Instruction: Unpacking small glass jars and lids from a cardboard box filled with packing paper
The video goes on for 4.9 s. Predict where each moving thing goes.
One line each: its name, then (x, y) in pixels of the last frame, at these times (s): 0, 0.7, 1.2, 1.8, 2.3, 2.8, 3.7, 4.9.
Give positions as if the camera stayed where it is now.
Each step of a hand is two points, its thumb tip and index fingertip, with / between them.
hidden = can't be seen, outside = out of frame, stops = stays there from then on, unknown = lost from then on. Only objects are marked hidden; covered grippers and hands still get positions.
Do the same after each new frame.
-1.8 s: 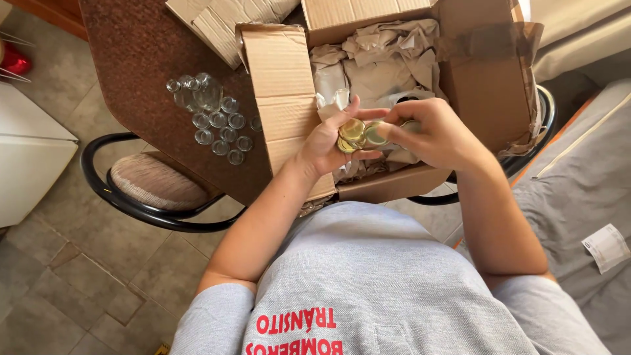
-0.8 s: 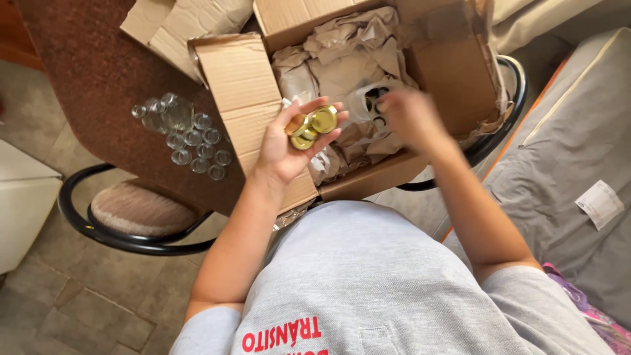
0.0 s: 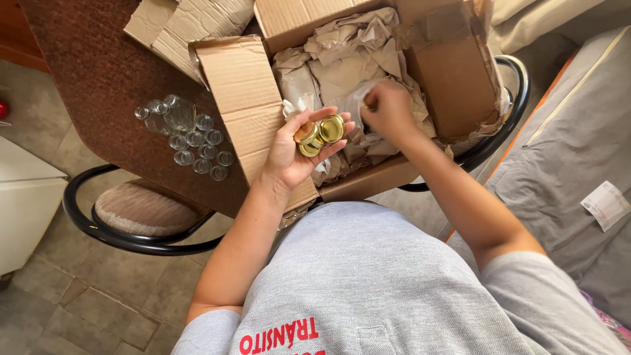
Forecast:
gold jar lid: hidden hidden (370, 107) (385, 99) (330, 139) hidden hidden hidden
left hand: (308, 108)/(335, 109) (315, 109)/(342, 109) (313, 109)/(340, 110) (314, 111)/(342, 112) (316, 109)/(339, 107) (310, 106)/(317, 110) (292, 102)/(319, 95) (288, 113)/(311, 103)
right hand: (359, 110)/(370, 103) (362, 120)/(376, 114) (375, 111)/(382, 106) (383, 104)/(387, 97) (345, 150)/(319, 134) (296, 130)/(289, 129) (362, 110)/(354, 98) (366, 102)/(371, 97)

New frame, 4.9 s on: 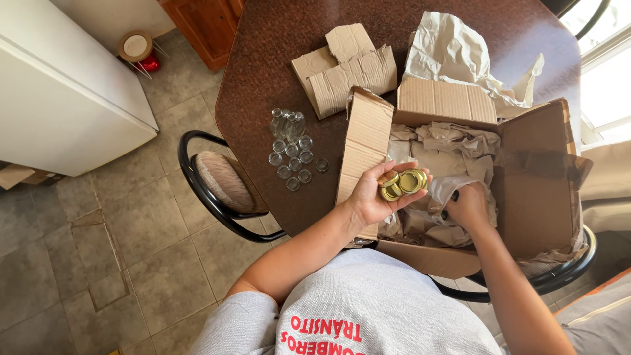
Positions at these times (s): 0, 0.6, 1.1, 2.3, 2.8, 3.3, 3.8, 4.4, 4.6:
bunch of gold jar lids: (402, 184) (405, 176) (397, 168) (397, 176) stops
gold jar lid: hidden (412, 189) (383, 181) hidden hidden hidden hidden hidden hidden
left hand: (395, 161)/(416, 163) (397, 153)/(421, 154) (389, 150)/(411, 147) (389, 152)/(410, 151) (391, 153)/(412, 154) (394, 152)/(413, 154) (395, 155)/(412, 156) (389, 153)/(408, 153) (388, 153)/(409, 153)
right hand: (443, 191)/(448, 190) (421, 182)/(422, 168) (383, 181)/(386, 168) (444, 202)/(442, 186) (449, 202)/(453, 202) (471, 199)/(469, 188) (436, 197)/(437, 188) (435, 196)/(439, 192) (435, 199)/(433, 187)

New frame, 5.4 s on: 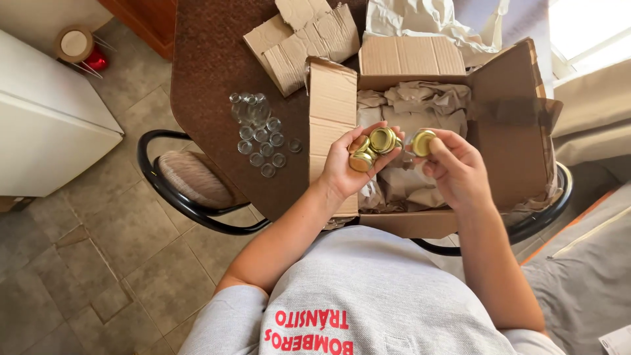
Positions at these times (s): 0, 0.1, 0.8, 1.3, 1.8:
bunch of gold jar lids: (373, 148) (371, 149) (251, 70) (235, 80) (237, 83)
gold jar lid: (424, 143) (425, 139) (239, 45) hidden hidden
left hand: (363, 124)/(386, 121) (362, 125)/(384, 120) (247, 49)/(257, 52) (230, 66)/(240, 72) (225, 68)/(227, 71)
right hand: (432, 142)/(425, 131) (433, 136)/(427, 127) (235, 31)/(242, 41) (213, 46)/(214, 49) (243, 78)/(238, 76)

